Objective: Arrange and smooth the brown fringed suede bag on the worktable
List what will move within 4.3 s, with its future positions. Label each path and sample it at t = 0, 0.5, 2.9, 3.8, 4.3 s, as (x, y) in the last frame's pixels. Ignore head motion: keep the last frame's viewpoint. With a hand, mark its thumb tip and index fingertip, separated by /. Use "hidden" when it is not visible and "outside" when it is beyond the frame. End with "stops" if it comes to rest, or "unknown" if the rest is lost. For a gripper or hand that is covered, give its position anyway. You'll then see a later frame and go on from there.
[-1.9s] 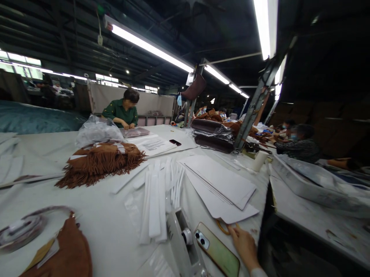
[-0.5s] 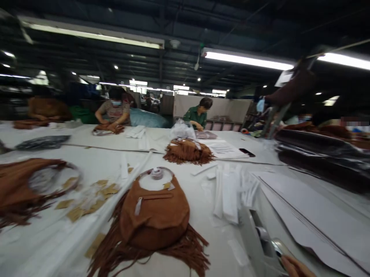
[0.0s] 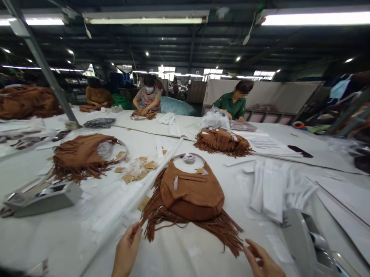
brown fringed suede bag: (192, 194) (192, 194) (192, 194) (192, 204) (190, 204)
left hand: (143, 228)/(142, 223) (141, 205)/(140, 200) (160, 163)/(160, 161) (177, 161)/(174, 163) (176, 156)/(174, 159)
right hand: (244, 247)/(244, 240) (236, 236)/(239, 231) (230, 206)/(230, 209) (212, 177)/(210, 182) (207, 177)/(207, 179)

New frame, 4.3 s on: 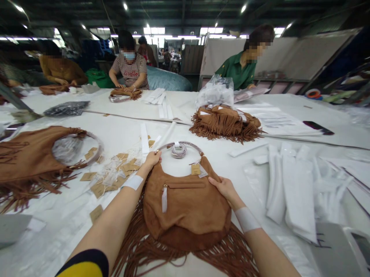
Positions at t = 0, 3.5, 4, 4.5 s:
brown fringed suede bag: (186, 206) (179, 251) (189, 225) (189, 228)
left hand: (164, 150)/(163, 153) outside outside/(164, 270) outside/(164, 266)

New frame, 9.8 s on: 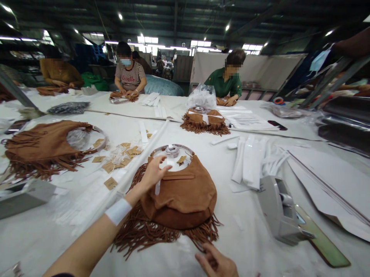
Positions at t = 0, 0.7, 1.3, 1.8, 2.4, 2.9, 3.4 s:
left hand: (170, 167)/(168, 159) (166, 217)/(166, 203) (158, 219)/(156, 195) (156, 209)/(153, 207) (152, 206)/(152, 208) (152, 208)/(152, 209) unknown

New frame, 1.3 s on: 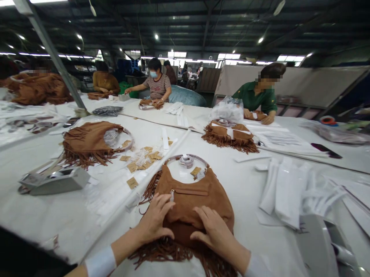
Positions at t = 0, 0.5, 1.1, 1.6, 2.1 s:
left hand: (173, 233)/(173, 207) (171, 222)/(169, 218) (168, 218)/(168, 219) (167, 219)/(167, 221) unknown
right hand: (193, 233)/(192, 210) (174, 208)/(177, 216) (171, 227)/(177, 210) (166, 231)/(172, 217) (165, 231)/(171, 215)

